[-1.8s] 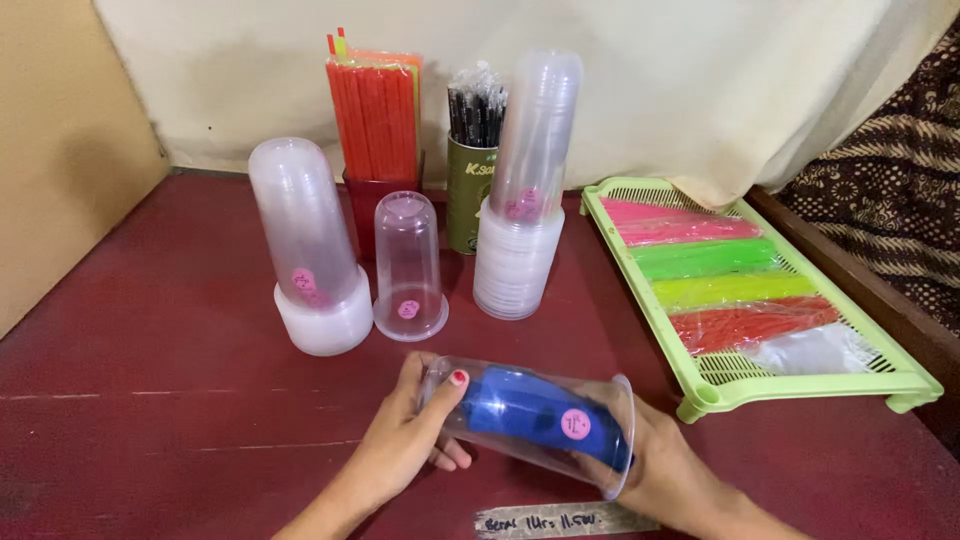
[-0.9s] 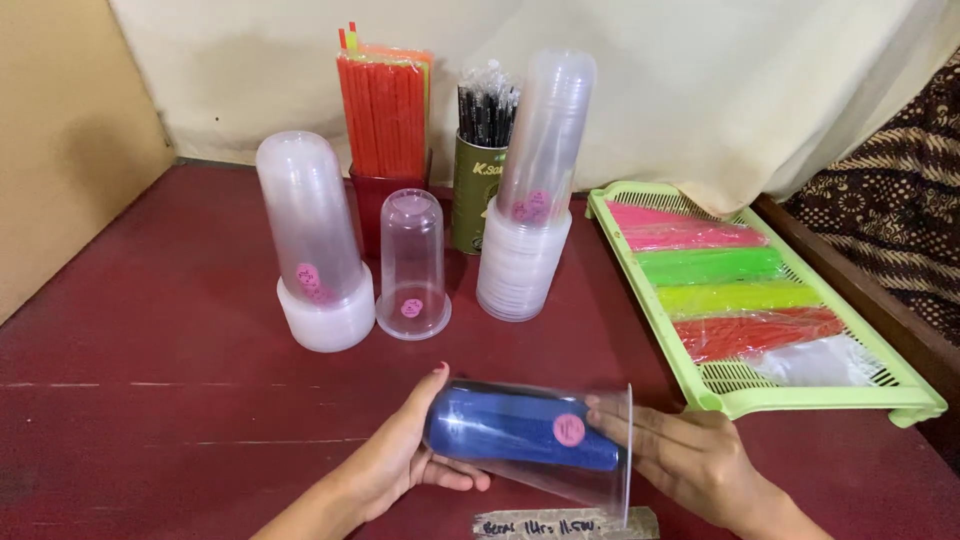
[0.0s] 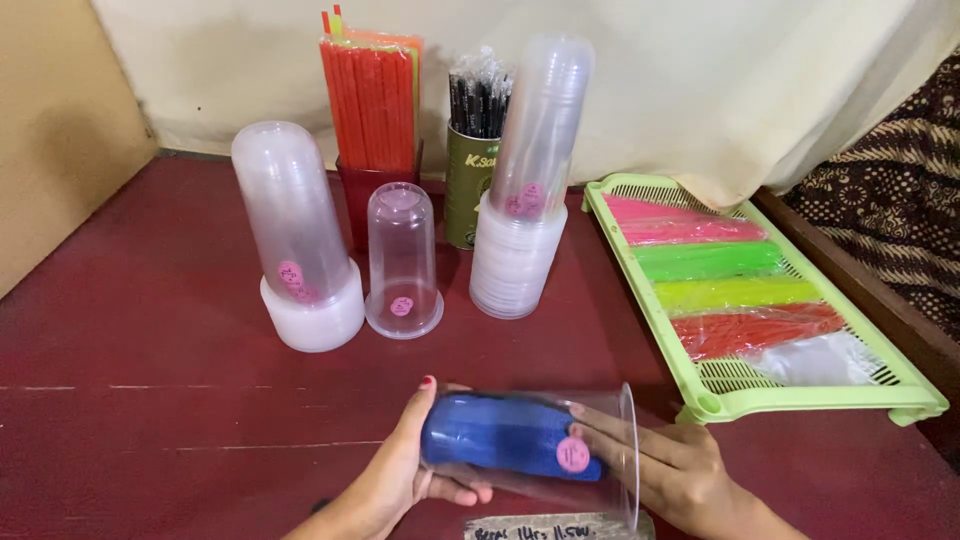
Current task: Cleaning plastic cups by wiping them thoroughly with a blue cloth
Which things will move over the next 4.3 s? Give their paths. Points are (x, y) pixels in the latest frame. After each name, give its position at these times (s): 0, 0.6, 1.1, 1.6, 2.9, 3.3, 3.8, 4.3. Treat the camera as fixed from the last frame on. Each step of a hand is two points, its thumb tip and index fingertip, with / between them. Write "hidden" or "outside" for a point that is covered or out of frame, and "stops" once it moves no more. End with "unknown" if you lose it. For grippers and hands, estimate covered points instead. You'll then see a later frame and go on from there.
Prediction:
clear plastic cup with pink sticker: (534, 445) (525, 444) (538, 466) (536, 502) (551, 505) (567, 470) (555, 487) (581, 480)
rolled blue cloth: (513, 436) (521, 453) (506, 467) (484, 507) (484, 500) (509, 444) (530, 462) (548, 478)
left hand: (427, 379)/(473, 398) (415, 434)/(454, 362) (456, 402)/(477, 387) (461, 465)/(478, 420) (479, 497)/(516, 438) (491, 439)/(502, 396) (478, 471)/(509, 425) (454, 464)/(502, 397)
right hand: (612, 457)/(583, 428) (605, 493)/(583, 441) (563, 526)/(541, 472) (643, 537)/(543, 510) (558, 521)/(541, 479) (552, 502)/(538, 482) unknown

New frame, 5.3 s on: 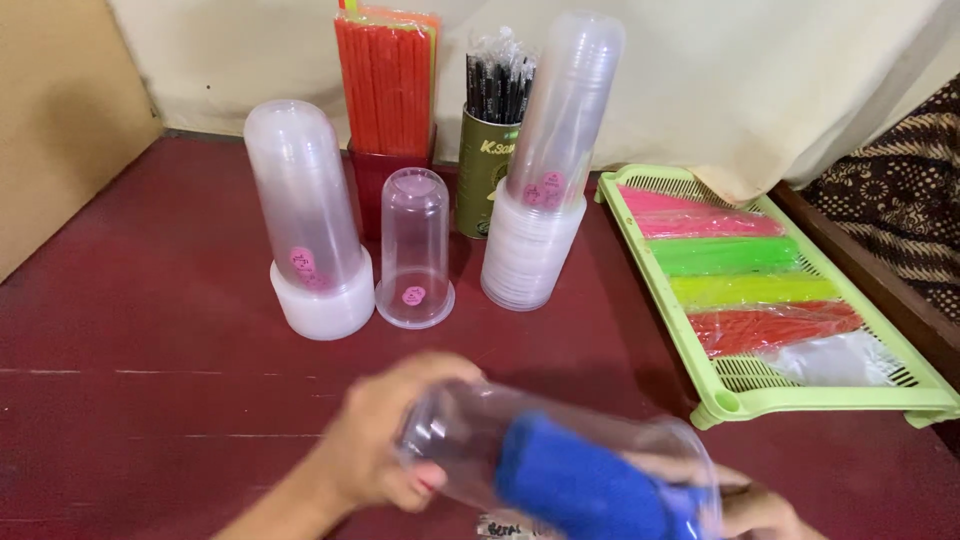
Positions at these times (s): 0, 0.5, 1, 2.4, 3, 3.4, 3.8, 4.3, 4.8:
clear plastic cup with pink sticker: (562, 462) (494, 328) (520, 370) (536, 496) (532, 496) (531, 495) (520, 502) (505, 496) (524, 477)
rolled blue cloth: (597, 488) (719, 345) (652, 378) (611, 474) (628, 456) (606, 457) (597, 473) (600, 458) (610, 442)
left hand: (438, 483)/(463, 376) (422, 363)/(408, 309) (476, 444)/(486, 335) (539, 398)/(536, 415) (496, 369)/(493, 406) (556, 421)/(540, 401) (533, 404)/(514, 438) (503, 375)/(500, 404) (512, 385)/(499, 406)
right hand: (746, 536)/(702, 519) (783, 389)/(727, 303) (697, 414)/(665, 334) (571, 427)/(556, 402) (627, 465)/(574, 411) (539, 386)/(566, 419) (550, 423)/(564, 431) (577, 415)/(562, 420) (566, 375)/(578, 418)

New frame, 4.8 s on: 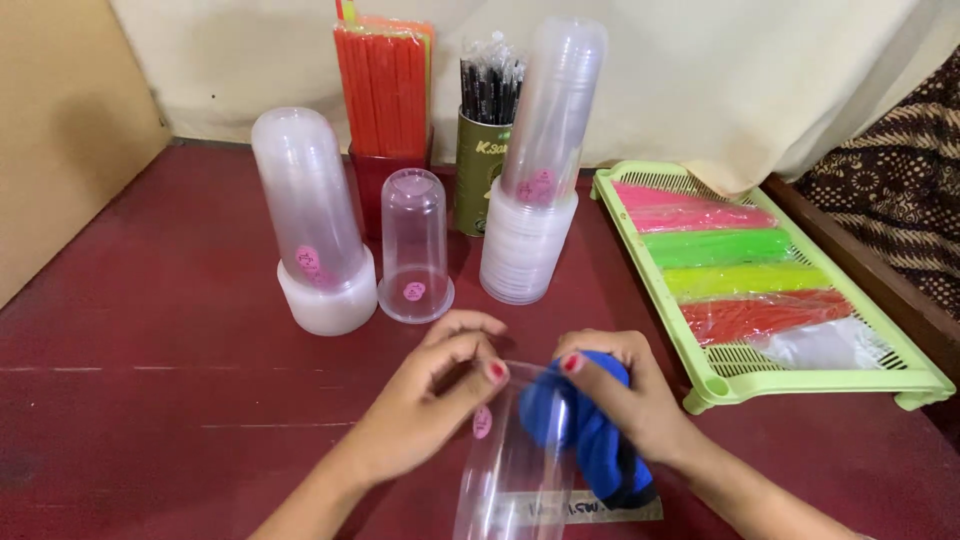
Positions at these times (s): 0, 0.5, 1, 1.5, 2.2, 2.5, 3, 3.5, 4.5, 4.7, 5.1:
clear plastic cup with pink sticker: (518, 457) (526, 473) (529, 463) (497, 459) (468, 469) (466, 469) (477, 470) (454, 460) (472, 367) (440, 339) (477, 327)
rolled blue cloth: (597, 423) (588, 441) (602, 428) (580, 430) (561, 438) (559, 435) (572, 434) (555, 435) (579, 361) (559, 405) (550, 382)
left hand: (505, 373)/(494, 393) (515, 379)/(502, 410) (505, 379)/(492, 399) (468, 342)/(488, 341) (550, 421)/(507, 381) (544, 442)/(490, 379) (482, 401)/(490, 375) (526, 413)/(493, 363) (442, 319)/(403, 288) (466, 387)/(368, 326) (507, 386)/(427, 289)
right hand: (554, 361)/(568, 402) (559, 394)/(558, 407) (571, 371)/(565, 398) (575, 381)/(545, 377) (542, 379)/(542, 394) (544, 392)/(538, 388) (591, 439)/(564, 390) (525, 389)/(526, 379) (575, 299)/(562, 330) (543, 350)/(523, 327) (568, 323)/(543, 302)

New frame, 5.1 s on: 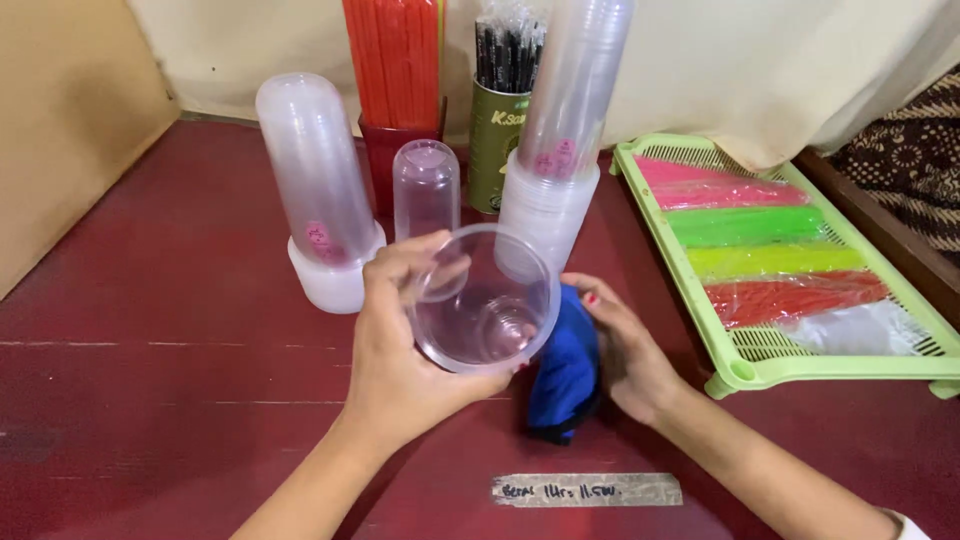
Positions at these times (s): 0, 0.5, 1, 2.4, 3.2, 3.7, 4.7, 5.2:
clear plastic cup with pink sticker: (489, 307) (520, 308) (487, 304) (505, 321) (494, 325) (536, 344) (559, 328) (564, 330)
rolled blue cloth: (564, 364) (633, 319) (641, 346) (709, 318) (658, 304) (548, 356) (603, 312) (534, 448)
left hand: (520, 370)/(436, 267) (489, 348)/(436, 259) (394, 289)/(399, 237) (521, 375)/(469, 248) (518, 395)/(459, 268) (528, 425)/(482, 324) (504, 359)/(512, 346) (458, 332)/(529, 384)
right hand: (584, 305)/(558, 282) (645, 272)/(646, 247) (612, 313)/(605, 280) (736, 260)/(711, 244) (674, 288)/(701, 237) (554, 376)/(556, 326) (613, 341)/(631, 306) (534, 474)/(553, 440)

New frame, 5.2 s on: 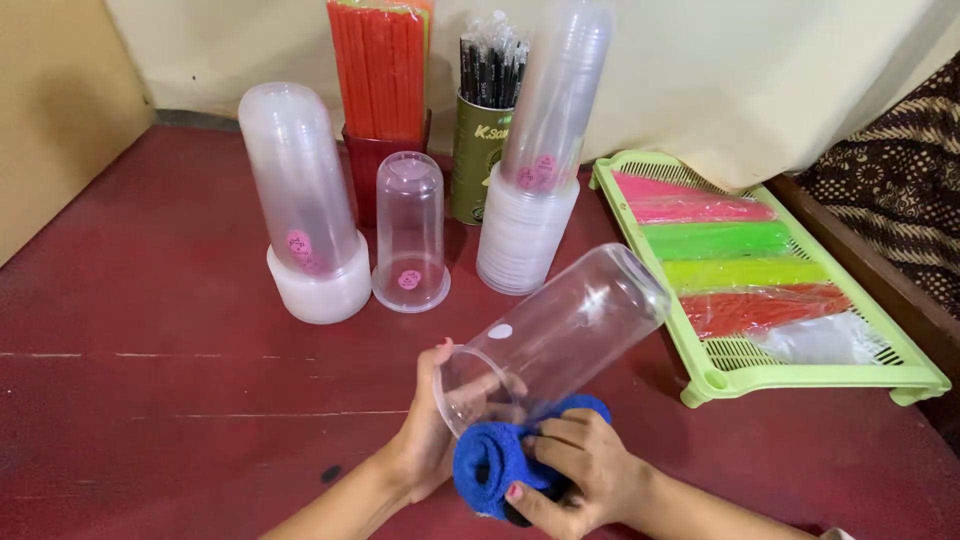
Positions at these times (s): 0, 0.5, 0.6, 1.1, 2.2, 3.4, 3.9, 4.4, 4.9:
clear plastic cup with pink sticker: (552, 339) (604, 464) (607, 478) (607, 416) (510, 251) (544, 145) (517, 165) (521, 151) (554, 166)
rolled blue cloth: (522, 457) (639, 397) (593, 410) (560, 406) (597, 323) hidden hidden (607, 366) (607, 366)
clear plastic cup with pink sticker: (410, 233) (410, 233) (410, 233) (410, 233) (410, 233) (410, 233) (410, 233) (406, 231) (460, 279)
left hand: (446, 341)/(517, 393) (495, 380)/(562, 472) (491, 378)/(559, 464) (463, 370)/(546, 386) (508, 365)/(436, 285) (463, 325)/(393, 251) (454, 332)/(379, 242) (450, 297)/(367, 228) (484, 335)/(410, 272)
right hand: (523, 483)/(541, 449) (653, 380)/(662, 347) (605, 372)/(605, 336) (547, 375)/(535, 374) (592, 334)/(618, 312) (578, 172)/(535, 131) (579, 165)/(512, 151) (585, 144)/(519, 136) (603, 179)/(536, 124)

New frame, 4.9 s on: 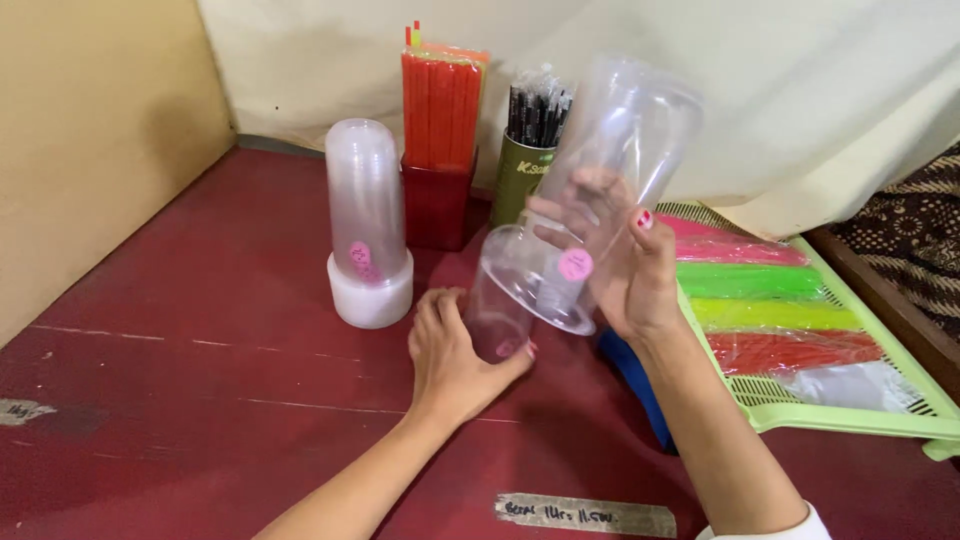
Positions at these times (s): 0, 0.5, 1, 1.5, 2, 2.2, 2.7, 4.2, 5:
clear plastic cup with pink sticker: (597, 202) (580, 230) (609, 173) (517, 277) (511, 288) (524, 267) (539, 236) (579, 273) (545, 295)
clear plastic cup with pink sticker: (504, 297) (510, 299) (510, 299) (510, 299) (508, 300) (516, 277) (527, 242) (572, 281) (538, 299)
left hand: (521, 349)/(459, 288) (520, 358)/(468, 240) (442, 268)/(441, 226) (454, 266)/(442, 223) (494, 346)/(455, 234) (494, 366)/(444, 238) (452, 307)/(431, 220) (424, 286)/(500, 278) (423, 275)/(470, 268)
right hand: (641, 215)/(583, 166) (600, 254)/(578, 158) (619, 213)/(663, 120) (583, 217)/(617, 135) (499, 278)/(526, 185) (545, 234)/(568, 171) (629, 198)/(609, 163) (624, 199)/(653, 158) (600, 252)/(634, 226)

